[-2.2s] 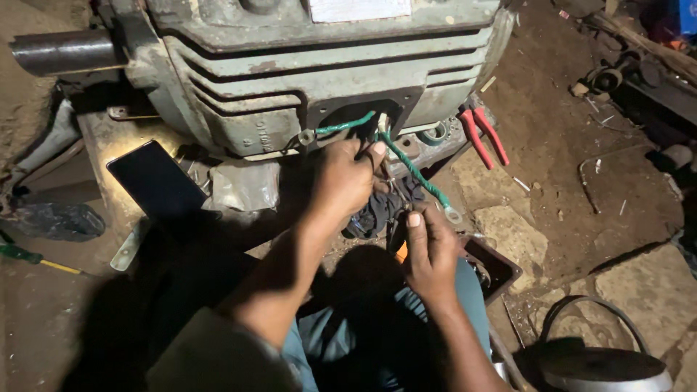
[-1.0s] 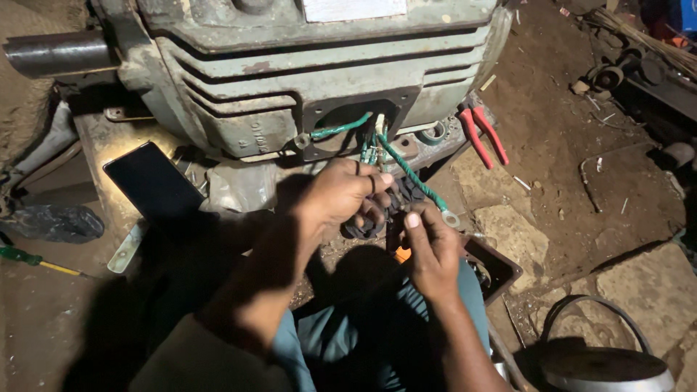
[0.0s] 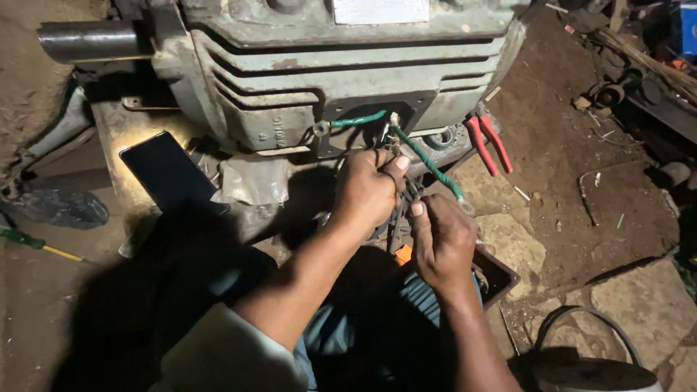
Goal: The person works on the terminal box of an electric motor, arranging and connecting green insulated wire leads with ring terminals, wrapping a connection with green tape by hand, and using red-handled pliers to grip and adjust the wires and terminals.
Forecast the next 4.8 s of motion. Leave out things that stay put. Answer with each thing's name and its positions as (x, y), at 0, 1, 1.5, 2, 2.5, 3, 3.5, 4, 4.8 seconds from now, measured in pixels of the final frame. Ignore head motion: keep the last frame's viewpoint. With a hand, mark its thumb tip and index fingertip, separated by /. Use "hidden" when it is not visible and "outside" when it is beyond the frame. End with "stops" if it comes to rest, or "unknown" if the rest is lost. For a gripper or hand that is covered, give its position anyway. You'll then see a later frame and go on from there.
long green lead with ring terminal: (427, 163) (427, 163) (427, 163) (427, 163) (420, 149) (429, 181) stops
brown-sleeved bare copper wire: (408, 183) (420, 185) (424, 181) (430, 187) (465, 184) (458, 192) (444, 200) (442, 208) (436, 212)
thin green wire leads: (379, 147) (380, 140) (378, 140) (379, 148) hidden hidden hidden (377, 159) (374, 163)
left hand: (409, 158)/(403, 177) (417, 169)/(412, 184) (419, 167)/(411, 181) (422, 196)/(441, 192) (424, 158)/(451, 160) (424, 177)/(429, 176) (424, 196)/(432, 190) (430, 208)/(438, 201) (419, 204)/(431, 197)
right hand: (416, 202)/(425, 220) (438, 208)/(431, 205) (436, 198)/(433, 205) (444, 199)/(443, 207) (489, 204)/(486, 218) (489, 216)/(482, 225) (475, 233)/(471, 223) (462, 227)/(449, 236) (452, 226)/(440, 239)

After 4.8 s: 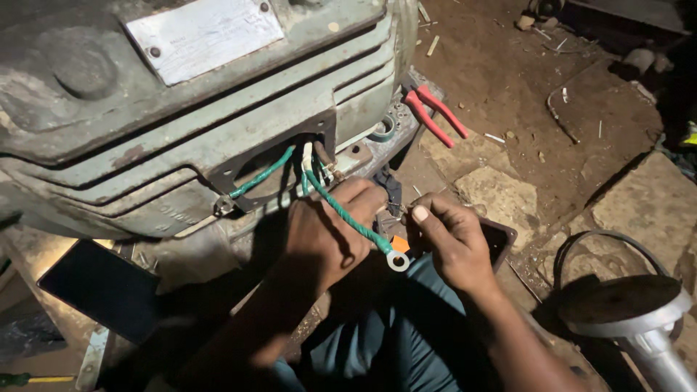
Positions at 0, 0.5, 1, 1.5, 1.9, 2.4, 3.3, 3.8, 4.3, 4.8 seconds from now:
red-handled pliers: (424, 103) (422, 100) (421, 91) (463, 248) (453, 247) (452, 269) (430, 288) (432, 269) (410, 236) (413, 225)
brown-sleeved bare copper wire: (392, 205) (330, 170) (329, 170) (325, 172) (326, 167) (326, 163) hidden hidden hidden hidden
left hand: (368, 207)/(376, 197) (374, 204)/(380, 195) (374, 202)/(377, 197) (371, 208)/(378, 197) (373, 202)/(377, 195) (361, 204)/(380, 197) (367, 222)/(375, 227) (319, 237)/(320, 237) (338, 222)/(352, 236) (332, 235)/(332, 248)
right hand: (417, 210)/(410, 226) (427, 144)/(446, 103) (427, 104)/(443, 83) (486, 296)/(463, 242) (479, 291)/(456, 248) (482, 319)/(461, 271) (470, 343)/(432, 290) (486, 316)/(444, 269) (469, 270)/(431, 232) (467, 249)/(438, 211)

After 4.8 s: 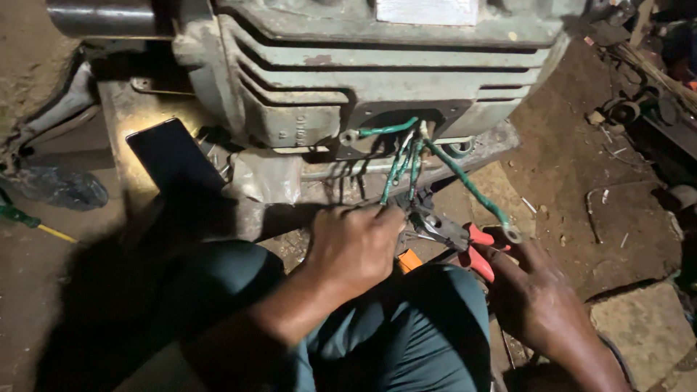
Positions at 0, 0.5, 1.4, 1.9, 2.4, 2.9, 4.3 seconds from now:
red-handled pliers: (470, 245) (480, 244) (447, 298) (411, 302) (408, 298) (429, 274) (429, 241)
long green lead with ring terminal: (464, 180) (464, 180) (464, 180) (464, 180) (449, 210) (449, 221) (451, 223)
brown-sleeved bare copper wire: hidden hidden (417, 165) (417, 165) (429, 193) (410, 147) (411, 145)
thin green wire leads: (393, 174) (392, 176) (391, 184) (428, 181) stops
left hand: (391, 222)/(385, 234) (386, 229)/(384, 231) (394, 238)/(386, 244) (363, 193)/(367, 154) (414, 173)/(409, 178) (427, 191)/(427, 191) (430, 193)/(437, 183)
right hand: (491, 291)/(480, 246) (493, 280)/(497, 252) (457, 363)/(435, 309) (416, 362)/(397, 313) (418, 368)/(392, 315) (424, 350)/(421, 280) (401, 290)/(413, 243)

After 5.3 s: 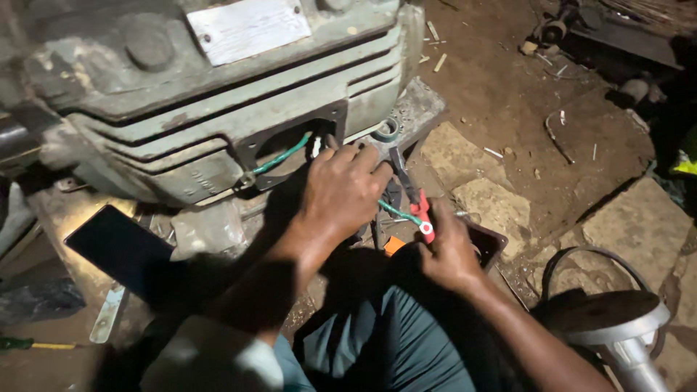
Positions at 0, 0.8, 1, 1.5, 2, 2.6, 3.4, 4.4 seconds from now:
red-handled pliers: (419, 207) (508, 196) (502, 301) hidden hidden hidden hidden hidden
long green lead with ring terminal: (383, 205) (367, 215) (376, 210) (284, 203) (334, 193) stops
brown-sleeved bare copper wire: (333, 145) (356, 176) (363, 186) (351, 180) stops
thin green wire leads: (327, 186) (327, 186) (327, 186) (327, 186) (327, 186) (311, 159) hidden hidden
left hand: (377, 177)/(375, 179) (355, 192)/(362, 171) (359, 192)/(345, 171) (269, 196)/(264, 161) (315, 199)/(317, 197) (349, 167)/(355, 176) (331, 159)/(341, 158) (357, 151)/(367, 150)
right hand: (421, 240)/(423, 204) (507, 228)/(519, 208) (507, 328)/(503, 312) (447, 373)/(447, 353) (463, 238)/(462, 230) (374, 200)/(386, 196) (381, 197)/(393, 204) (394, 194)/(397, 202)

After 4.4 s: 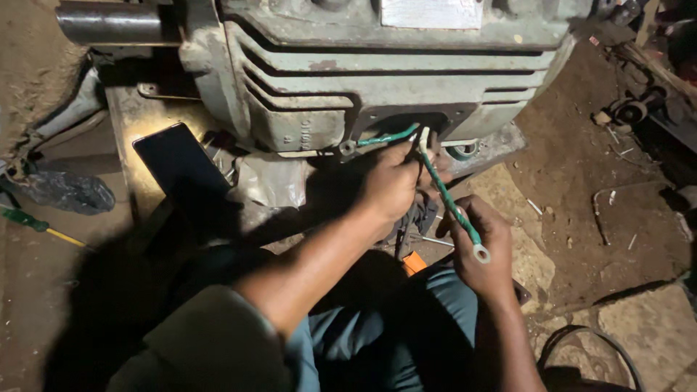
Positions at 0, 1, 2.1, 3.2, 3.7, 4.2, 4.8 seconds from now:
left hand: (429, 160)/(438, 162) (441, 132)/(438, 143) (416, 154)/(426, 150) (433, 163)/(428, 174) (419, 153)/(418, 166) (413, 155)/(409, 168) (415, 156)/(410, 170)
right hand: (453, 214)/(452, 223) (440, 203)/(437, 213) (438, 206)/(442, 219) (449, 206)/(458, 223) (448, 210)/(438, 223) (426, 217)/(432, 211) (422, 213)/(432, 201)

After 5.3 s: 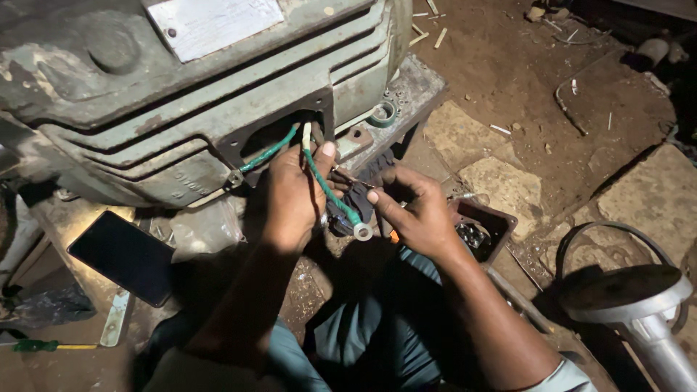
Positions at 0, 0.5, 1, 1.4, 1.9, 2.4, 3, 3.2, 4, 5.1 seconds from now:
red-handled pliers: hidden (504, 355) (443, 314) (469, 294) (515, 258) (373, 237) (379, 238) (378, 236) (427, 199) (403, 202)
long green lead with ring terminal: (327, 192) (320, 188) (314, 183) (308, 180) (318, 187) stops
brown-sleeved bare copper wire: (345, 175) (310, 188) (308, 170) (307, 155) (327, 140) (340, 148) (348, 154) (346, 153) (355, 156) (334, 156)
thin green wire leads: hidden hidden hidden hidden (278, 152) (288, 157) (291, 161) (291, 161) (298, 157) hidden
left hand: (330, 144)/(336, 156) (301, 171)/(310, 171) (287, 189)/(294, 176) (309, 179)/(311, 180) (321, 174)/(328, 153) (330, 186)/(348, 151) (337, 179)/(352, 156) (335, 179)/(352, 152) (348, 189)/(354, 175) (334, 179)/(339, 149)
right hand: (371, 195)/(376, 189) (505, 276)/(508, 274) (448, 335)/(454, 325) (470, 329)/(465, 310) (526, 320)/(506, 282) (422, 301)/(383, 271) (428, 301)/(392, 271) (427, 299)/(394, 270) (458, 229)/(447, 206) (440, 243)/(408, 222)

